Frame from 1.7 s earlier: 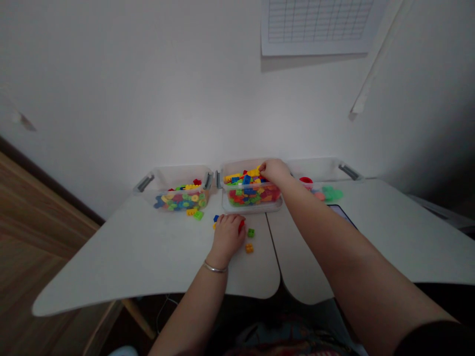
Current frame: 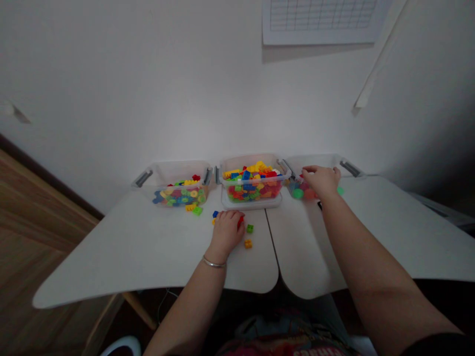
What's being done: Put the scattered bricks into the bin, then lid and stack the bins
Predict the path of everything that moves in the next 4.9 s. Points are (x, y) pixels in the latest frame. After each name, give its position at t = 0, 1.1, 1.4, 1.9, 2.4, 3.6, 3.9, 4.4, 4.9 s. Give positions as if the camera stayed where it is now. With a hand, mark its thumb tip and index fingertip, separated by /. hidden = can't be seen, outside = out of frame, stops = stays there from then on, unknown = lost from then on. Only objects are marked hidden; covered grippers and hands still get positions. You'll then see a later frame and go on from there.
long orange brick: (240, 222) (241, 221) (240, 215) (232, 173) stops
small green brick: (249, 228) (249, 228) (249, 228) (249, 228) (249, 228) (257, 222) (256, 213) (245, 157) (246, 168)
left hand: (242, 222)/(244, 217) (245, 225)/(242, 212) (238, 221)/(239, 212) (230, 182)/(227, 172) (236, 176)/(233, 174) (255, 227)/(260, 220) (252, 217)/(256, 210) (239, 163)/(235, 155) (244, 170)/(246, 169)
right hand: (305, 169)/(305, 169) (249, 222)/(247, 216) (248, 232)/(248, 221) (249, 227)/(251, 225) (249, 227)/(248, 223) (261, 216)/(255, 215) (262, 216)/(256, 213) (260, 213)/(257, 215) (259, 215)/(256, 217)

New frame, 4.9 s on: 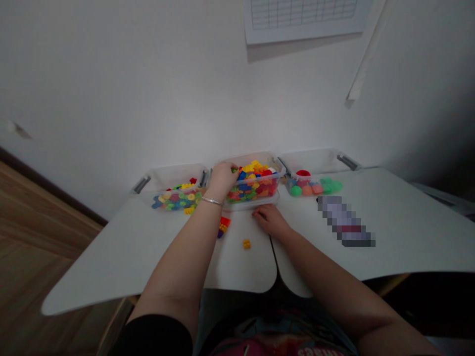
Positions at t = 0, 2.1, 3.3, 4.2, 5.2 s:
short yellow brick: (189, 211) (209, 212) (213, 159) hidden hidden
left hand: (237, 171)/(239, 170) (207, 214)/(207, 212) (218, 161)/(211, 155) (246, 179)/(236, 186) (259, 179)/(245, 176)

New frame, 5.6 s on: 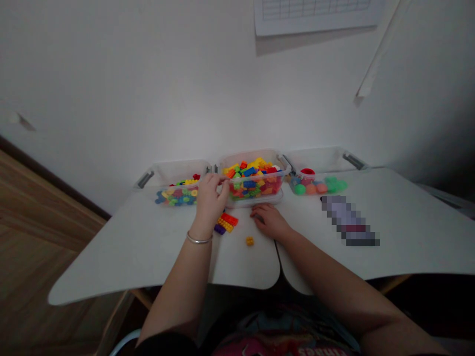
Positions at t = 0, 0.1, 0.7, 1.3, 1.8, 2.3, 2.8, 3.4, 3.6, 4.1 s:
orange brick: (230, 220) (230, 220) (232, 219) (232, 187) (234, 151) (240, 166) (238, 172) stops
left hand: (229, 182)/(232, 181) (234, 200)/(237, 199) (237, 223)/(238, 219) (234, 192)/(232, 183) (237, 155)/(233, 148) (244, 168)/(241, 165) (227, 188)/(228, 188) (218, 208)/(222, 202) (220, 209)/(222, 205) (224, 207)/(221, 205)

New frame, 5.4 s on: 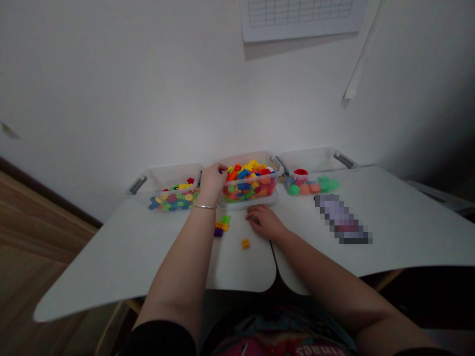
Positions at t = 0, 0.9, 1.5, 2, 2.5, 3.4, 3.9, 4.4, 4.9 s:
small lime green brick: (226, 220) (226, 220) (226, 220) (226, 220) (226, 220) (226, 216) (225, 206) (225, 161) (235, 169)
small amber square brick: (245, 243) (246, 243) (243, 226) (221, 167) hidden hidden hidden hidden hidden
left hand: (225, 172)/(227, 170) (249, 249)/(250, 237) (246, 230)/(248, 224) (227, 171)/(224, 164) (235, 174)/(236, 173) (232, 217)/(222, 213) (230, 207)/(230, 201) (230, 164)/(225, 157) (238, 169)/(237, 160)

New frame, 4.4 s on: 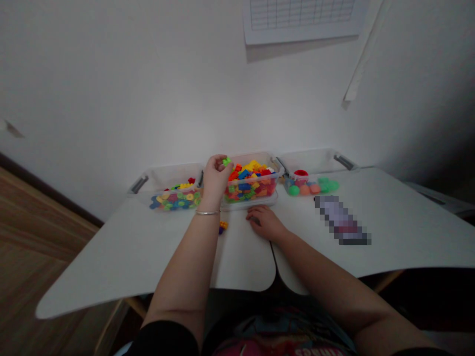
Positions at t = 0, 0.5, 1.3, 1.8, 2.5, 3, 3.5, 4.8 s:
small lime green brick: (226, 162) (235, 169) stops
long yellow brick: (223, 224) (223, 224) (223, 225) (234, 224) (227, 180) (235, 173) (229, 183) (229, 183)
purple brick: (220, 230) (220, 230) (220, 230) (220, 230) (220, 230) (220, 230) (220, 230) (220, 158)
left hand: (231, 165)/(226, 158) (238, 170)/(238, 161) (227, 229)/(217, 222) (234, 228)/(234, 215) (233, 187)/(222, 172) (240, 175)/(232, 172) (217, 195)/(212, 192) (227, 166)/(219, 148)

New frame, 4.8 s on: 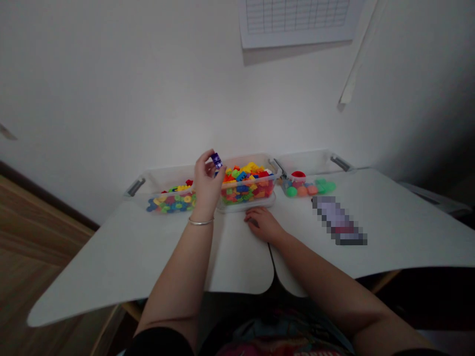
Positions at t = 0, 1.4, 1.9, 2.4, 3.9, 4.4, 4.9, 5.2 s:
yellow brick: (250, 166) (250, 166) (251, 162) (252, 186) (251, 206) stops
small lime green brick: (235, 174) (235, 174) (236, 171) (234, 196) (229, 219) stops
orange brick: (229, 178) (229, 178) (229, 174) (225, 203) (218, 226) stops
small blue brick: (217, 175) (217, 175) (216, 169) (210, 194) (203, 216) stops
long yellow brick: (228, 185) (228, 185) (225, 181) (219, 212) (212, 239) stops
purple brick: (216, 160) (231, 170) (232, 165) (229, 190) (223, 212) stops
clear bin of building bricks: (244, 181) (244, 181) (245, 177) (243, 202) (240, 222) stops
left hand: (224, 168)/(216, 150) (217, 186)/(210, 181) (214, 182)/(221, 172) (197, 209)/(207, 198) unknown
right hand: (251, 224)/(245, 222) (273, 189)/(275, 179) unknown

